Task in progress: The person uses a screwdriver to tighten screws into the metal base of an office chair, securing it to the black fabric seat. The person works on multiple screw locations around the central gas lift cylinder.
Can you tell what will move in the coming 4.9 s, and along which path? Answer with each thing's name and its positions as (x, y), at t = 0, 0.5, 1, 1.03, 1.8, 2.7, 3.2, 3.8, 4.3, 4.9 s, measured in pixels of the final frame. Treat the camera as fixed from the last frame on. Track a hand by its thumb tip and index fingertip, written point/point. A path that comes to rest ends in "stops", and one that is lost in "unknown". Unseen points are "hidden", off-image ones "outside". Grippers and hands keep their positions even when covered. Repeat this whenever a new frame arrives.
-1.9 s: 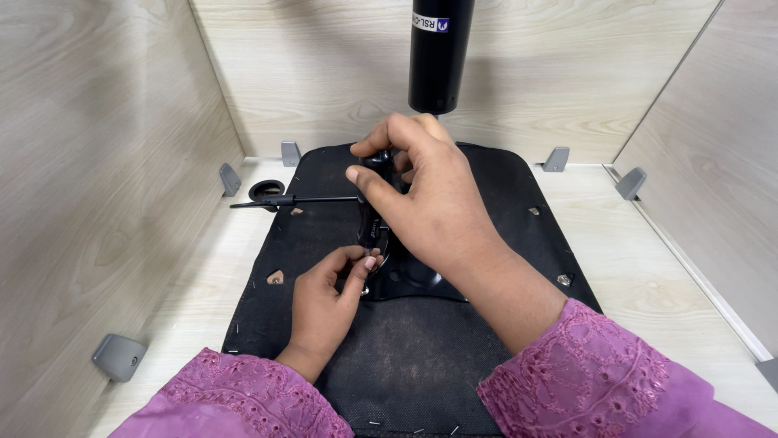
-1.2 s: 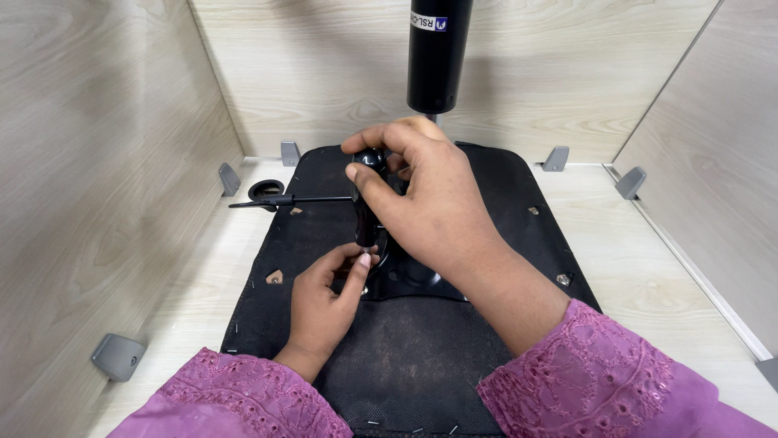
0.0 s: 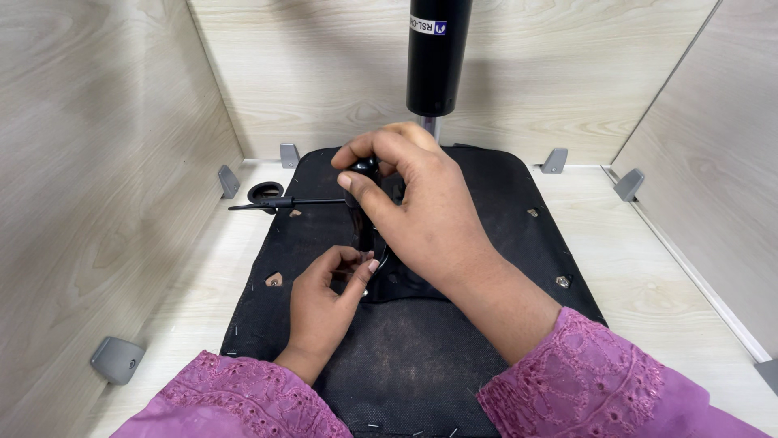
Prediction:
left hand: (374, 265)/(366, 264) (368, 259)/(366, 255) (374, 266)/(363, 260) (374, 265)/(365, 257) (367, 262)/(363, 253) (364, 260)/(364, 253) (364, 259)/(360, 250) (363, 256)/(356, 250) (369, 262)/(358, 264) (367, 259)/(365, 249)
right hand: (344, 183)/(342, 168) (352, 172)/(351, 158) (346, 185)/(365, 180) (347, 185)/(362, 175) (361, 181)/(347, 151) (344, 172)/(341, 149) (344, 166)/(340, 130) (362, 177)/(344, 150) (324, 174)/(323, 143) (338, 169)/(332, 130)

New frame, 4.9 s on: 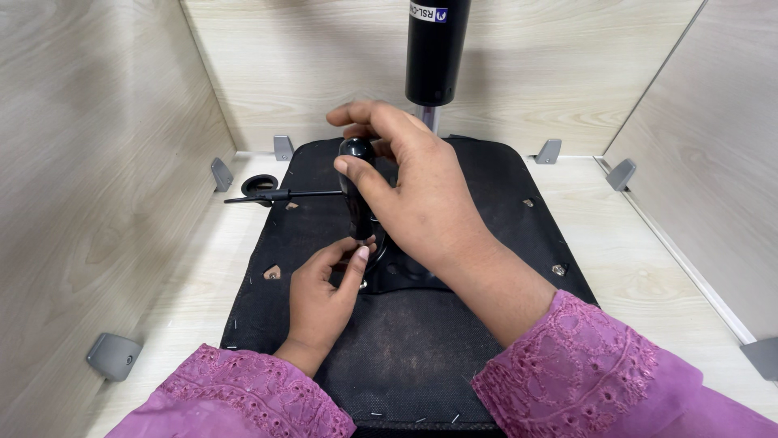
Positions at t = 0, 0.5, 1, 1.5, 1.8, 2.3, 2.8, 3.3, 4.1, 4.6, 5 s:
left hand: (366, 251)/(364, 241) (370, 253)/(363, 252) (371, 257)/(362, 259) (366, 253)/(361, 251) (367, 254)/(356, 255) (371, 255)/(359, 257) (371, 257)/(361, 256) (365, 254)/(365, 245) (370, 256)/(364, 260) (373, 256)/(363, 264) (377, 257)/(369, 259)
right hand: (337, 159)/(331, 118) (329, 178)/(336, 164) (325, 167)/(328, 147) (341, 163)/(341, 142) (356, 155)/(341, 126) (346, 166)/(338, 150) (343, 168)/(346, 160) (327, 158)/(331, 140) (334, 176)/(345, 168) (345, 173)/(341, 160) (336, 178)/(325, 156)

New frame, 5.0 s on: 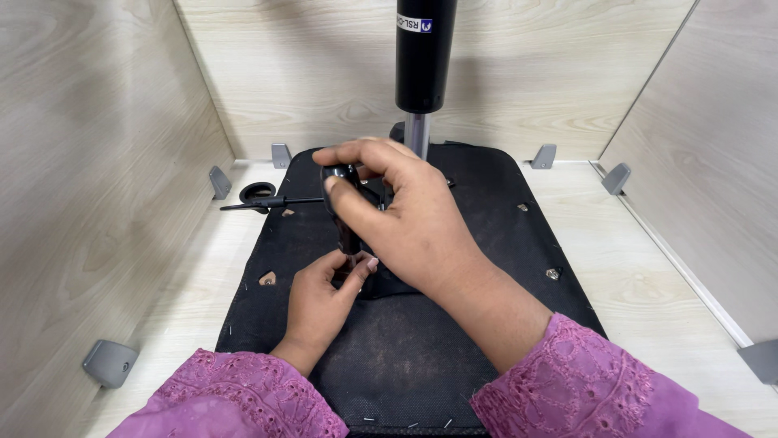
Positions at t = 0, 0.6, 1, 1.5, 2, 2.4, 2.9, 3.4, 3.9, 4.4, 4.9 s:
black-handled screwdriver: (346, 224) (346, 216) (377, 223) (529, 194) (530, 206) (521, 207) (529, 209) (532, 206) (514, 211) (513, 207) (509, 205)
left hand: (374, 263)/(366, 266) (372, 294)/(355, 281) (374, 289)/(366, 273) (457, 279)/(460, 264) (489, 288)/(482, 282) (487, 287)/(483, 283) (484, 290)/(479, 282) stops
right hand: (331, 187)/(321, 166) (305, 197)/(318, 154) (365, 219)/(391, 169) (541, 162)/(578, 114) (526, 181)/(552, 131) (523, 183)/(547, 128) (535, 183)/(561, 131) (538, 173)/(570, 125) (504, 178)/(524, 143) (526, 164)/(544, 144) (532, 155)/(528, 129)

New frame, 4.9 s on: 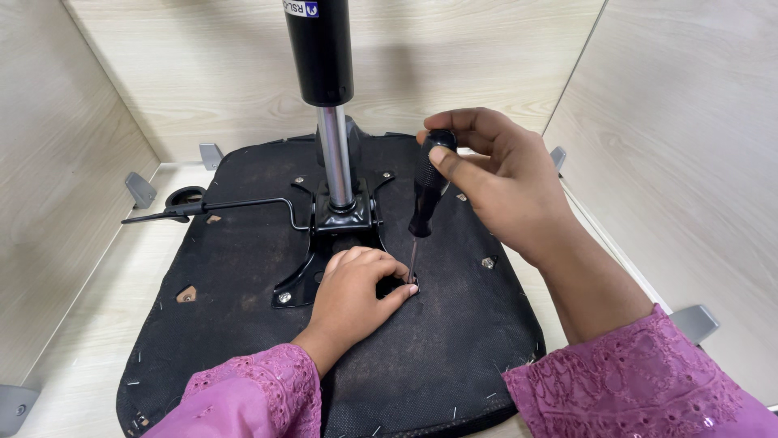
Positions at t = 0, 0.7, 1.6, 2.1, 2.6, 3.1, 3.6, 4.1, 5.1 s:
left hand: (413, 289)/(405, 281) (412, 289)/(404, 280) (412, 290)/(404, 283) (413, 289)/(406, 279) (412, 289)/(403, 282) (420, 272)/(429, 242) (424, 240)/(414, 193) (449, 212)/(433, 165) (437, 223)/(427, 182)
right hand: (435, 151)/(432, 123) (440, 156)/(461, 103) (447, 149)/(437, 131) (441, 147)/(437, 123) (442, 151)/(463, 105) (445, 147)/(450, 107) (448, 149)/(462, 116) (446, 155)/(447, 134) (437, 147)/(447, 115)

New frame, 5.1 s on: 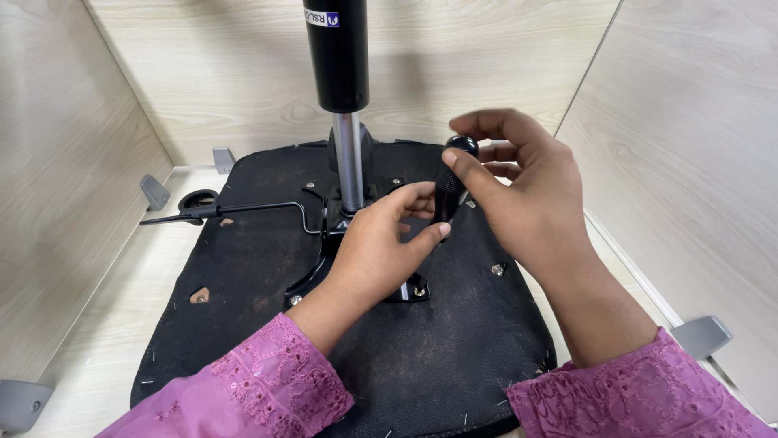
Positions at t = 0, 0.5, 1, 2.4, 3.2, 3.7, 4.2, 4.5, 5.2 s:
left hand: (446, 231)/(437, 191) (458, 239)/(445, 198) (452, 233)/(434, 197) (441, 237)/(432, 194) (446, 226)/(431, 189) (449, 228)/(438, 187) (446, 231)/(426, 188) (443, 235)/(429, 198) (451, 247)/(430, 217)
right hand: (449, 156)/(458, 125) (435, 165)/(460, 157) (433, 161)/(437, 136) (450, 153)/(453, 138) (451, 158)/(446, 136) (440, 165)/(448, 120) (441, 158)/(448, 136) (443, 157)/(447, 142) (434, 159)/(446, 148)

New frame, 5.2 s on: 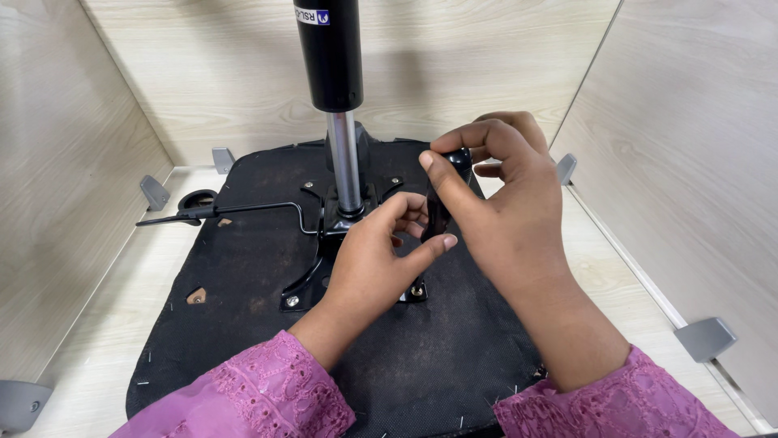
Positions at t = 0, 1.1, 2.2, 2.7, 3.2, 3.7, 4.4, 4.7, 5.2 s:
left hand: (449, 247)/(428, 216) (439, 231)/(426, 206) (449, 247)/(429, 218) (447, 245)/(431, 216) (450, 246)/(432, 212) (444, 241)/(428, 204) (446, 238)/(429, 212) (441, 222)/(439, 195) (450, 229)/(442, 198)
right hand: (430, 158)/(442, 146) (456, 159)/(446, 127) (421, 161)/(433, 149) (432, 160)/(446, 151) (430, 161)/(442, 148) (437, 154)/(443, 138) (438, 157)/(445, 143) (457, 151)/(440, 115) (441, 147)/(448, 132)

